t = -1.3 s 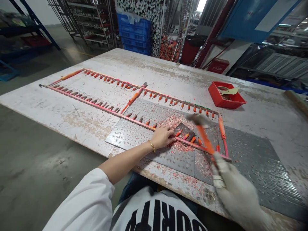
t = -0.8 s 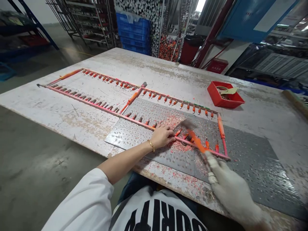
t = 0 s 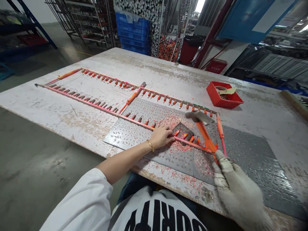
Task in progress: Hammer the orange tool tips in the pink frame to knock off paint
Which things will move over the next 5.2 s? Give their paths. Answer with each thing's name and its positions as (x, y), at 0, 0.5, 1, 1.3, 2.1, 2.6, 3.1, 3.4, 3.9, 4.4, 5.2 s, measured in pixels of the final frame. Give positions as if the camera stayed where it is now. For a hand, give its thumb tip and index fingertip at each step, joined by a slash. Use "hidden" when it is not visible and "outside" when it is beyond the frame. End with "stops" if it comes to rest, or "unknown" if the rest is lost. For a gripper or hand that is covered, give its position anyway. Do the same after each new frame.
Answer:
claw hammer with orange and black handle: (208, 141) (209, 143) (211, 142) (197, 150) (194, 152) (195, 153) (195, 155) (213, 143) (215, 142) (208, 142) (200, 151)
right hand: (218, 169)/(215, 148) (217, 172)/(213, 151) (217, 170)/(214, 150) (212, 171)/(204, 155) (210, 173)/(202, 158) (211, 173)/(201, 157) (210, 174)/(201, 159) (219, 174)/(214, 155) (219, 172)/(215, 154) (217, 170)/(210, 154) (215, 172)/(206, 156)

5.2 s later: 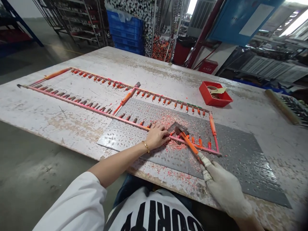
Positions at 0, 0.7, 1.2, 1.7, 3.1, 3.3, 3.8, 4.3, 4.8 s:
claw hammer with orange and black handle: (193, 150) (201, 142) (197, 143) (197, 142) (202, 140) (190, 151) (190, 151) (188, 154) (188, 154)
right hand: (208, 170)/(200, 154) (210, 169)/(203, 151) (207, 167)/(202, 148) (207, 166)/(201, 149) (209, 166)/(204, 150) (202, 167)/(194, 154) (200, 168)/(192, 157) (194, 169)/(194, 156) (198, 173)/(200, 162)

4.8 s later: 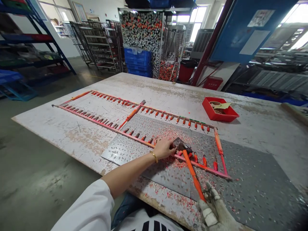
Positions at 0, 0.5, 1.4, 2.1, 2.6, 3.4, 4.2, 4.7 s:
claw hammer with orange and black handle: (193, 173) (199, 177) (209, 163) (210, 165) (205, 163) (207, 158) (206, 155) (203, 156)
left hand: (176, 149)/(173, 150) (173, 149)/(172, 150) (173, 149)/(171, 150) (180, 148)/(183, 140) (184, 149)/(185, 147) (176, 149)/(173, 152) stops
right hand: (203, 198)/(207, 185) (211, 210)/(216, 195) (200, 152)/(197, 152) (203, 151)/(196, 154) (203, 167)/(202, 154) (204, 161)/(198, 150) (201, 157)/(195, 144) (200, 159)/(193, 146)

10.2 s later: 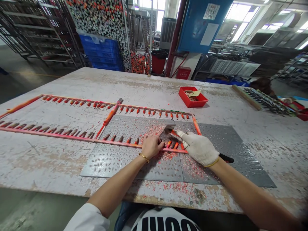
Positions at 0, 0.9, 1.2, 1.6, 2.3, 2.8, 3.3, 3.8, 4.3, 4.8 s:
claw hammer with orange and black handle: (191, 142) (190, 138) (189, 143) (187, 146) (198, 153) (199, 154) (198, 154) (199, 153) (194, 155) (194, 157)
left hand: (163, 142)/(160, 146) (162, 142)/(160, 146) (162, 141)/(159, 145) (162, 141)/(159, 144) (165, 141)/(162, 143) (163, 137)/(161, 142) (158, 122)/(153, 130) (147, 149)/(145, 144) (167, 150)/(165, 149) (168, 151)/(165, 150)
right hand: (183, 140)/(176, 131) (184, 138)/(178, 128) (182, 143)/(175, 135) (179, 144)/(174, 137) (194, 149)/(191, 143) (193, 148)/(191, 143) (194, 148)/(191, 144) (194, 150)/(192, 144) (190, 151)/(180, 142) (191, 154)/(182, 145)

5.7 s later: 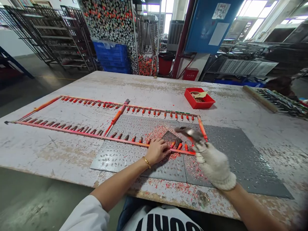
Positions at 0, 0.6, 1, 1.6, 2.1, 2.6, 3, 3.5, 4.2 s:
claw hammer with orange and black handle: (205, 149) (196, 156) (198, 152) (195, 155) (194, 155) (199, 155) (201, 158) (202, 157) (208, 146)
right hand: (196, 153)/(188, 143) (191, 155)/(182, 146) (193, 153)/(185, 144) (190, 154)/(181, 146) (191, 154)/(182, 146) (195, 154)/(186, 145) (196, 155)/(187, 147) (196, 156)/(187, 147) (200, 149)/(194, 138)

